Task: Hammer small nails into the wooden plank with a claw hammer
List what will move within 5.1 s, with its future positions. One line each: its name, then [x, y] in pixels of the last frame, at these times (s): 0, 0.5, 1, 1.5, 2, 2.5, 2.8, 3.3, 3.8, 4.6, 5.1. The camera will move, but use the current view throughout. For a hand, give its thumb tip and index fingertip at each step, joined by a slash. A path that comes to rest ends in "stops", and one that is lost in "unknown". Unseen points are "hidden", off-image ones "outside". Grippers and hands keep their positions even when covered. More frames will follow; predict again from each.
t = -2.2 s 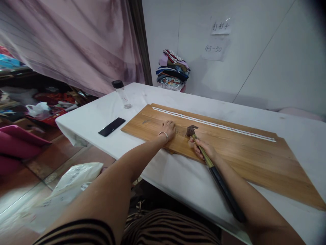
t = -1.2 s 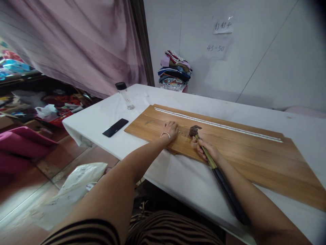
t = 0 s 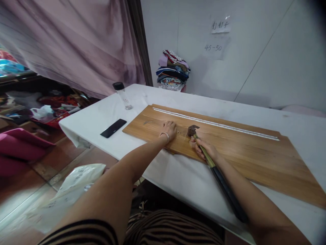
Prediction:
claw hammer with yellow and black handle: [212, 166] [213, 167] [212, 167] [213, 167] [213, 167] [213, 167] [213, 167] [212, 168] [212, 165] [204, 171] [197, 171]
right hand: [196, 139]/[192, 143] [196, 140]/[192, 143] [196, 140]/[192, 143] [195, 140]/[192, 143] [196, 139]/[192, 142] [196, 139]/[192, 142] [196, 139]/[192, 142] [198, 139]/[194, 141] [201, 138]/[197, 140] [195, 142]/[197, 141] [189, 142]/[192, 143]

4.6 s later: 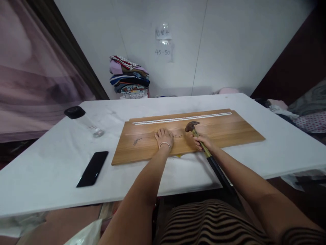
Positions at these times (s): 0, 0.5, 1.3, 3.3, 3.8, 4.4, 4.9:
claw hammer with yellow and black handle: [209, 157] [204, 160] [206, 158] [179, 167] [172, 160] stops
left hand: [170, 133]/[167, 130] [170, 134]/[166, 130] [170, 134]/[166, 130] [176, 133]/[180, 142] [179, 131]/[182, 137] stops
right hand: [193, 139]/[192, 137] [188, 140]/[188, 140] [187, 140]/[189, 140] [178, 150]/[174, 144] [214, 129]/[213, 128] stops

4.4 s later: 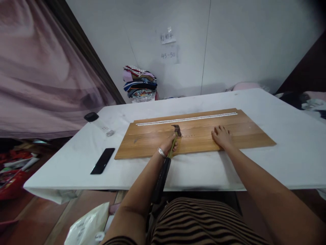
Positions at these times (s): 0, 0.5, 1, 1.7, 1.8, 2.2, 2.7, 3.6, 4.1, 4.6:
claw hammer with yellow and black handle: [168, 159] [167, 159] [167, 159] [167, 159] [167, 159] [167, 158] [167, 157] [169, 155] [198, 148] [210, 162]
left hand: [175, 134]/[179, 138] [174, 133]/[178, 138] [175, 133]/[179, 138] [175, 132]/[178, 137] [175, 133]/[178, 138] [175, 132]/[179, 137] [175, 132]/[178, 137] [176, 130]/[179, 134] [186, 123]/[190, 127] [174, 136]/[177, 140]
right hand: [213, 131]/[214, 131] [213, 131]/[213, 130] [213, 131]/[213, 131] [213, 131]/[213, 130] [213, 131]/[213, 130] [213, 131]/[213, 131] [213, 131]/[213, 130] [214, 131]/[212, 130] [193, 134]/[189, 139] [191, 146]/[198, 147]

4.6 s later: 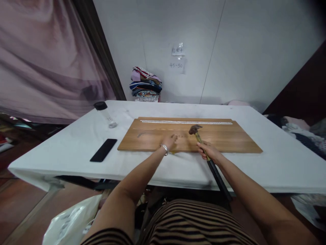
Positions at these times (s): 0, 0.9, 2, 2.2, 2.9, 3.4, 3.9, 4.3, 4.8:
claw hammer with yellow and black handle: [209, 159] [198, 157] [198, 155] stops
left hand: [176, 135]/[179, 139] [164, 134]/[162, 131] stops
right hand: [194, 143]/[199, 146] [185, 141]/[190, 145] [184, 139]/[185, 139] stops

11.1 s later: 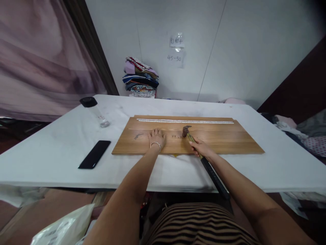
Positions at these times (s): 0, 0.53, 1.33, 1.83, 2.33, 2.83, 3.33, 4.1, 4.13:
right hand: [186, 142]/[188, 142] [187, 142]/[187, 141] [187, 141]/[186, 138] [185, 141]/[184, 138] [184, 139]/[182, 136] [185, 140]/[184, 137] [188, 142]/[188, 141] stops

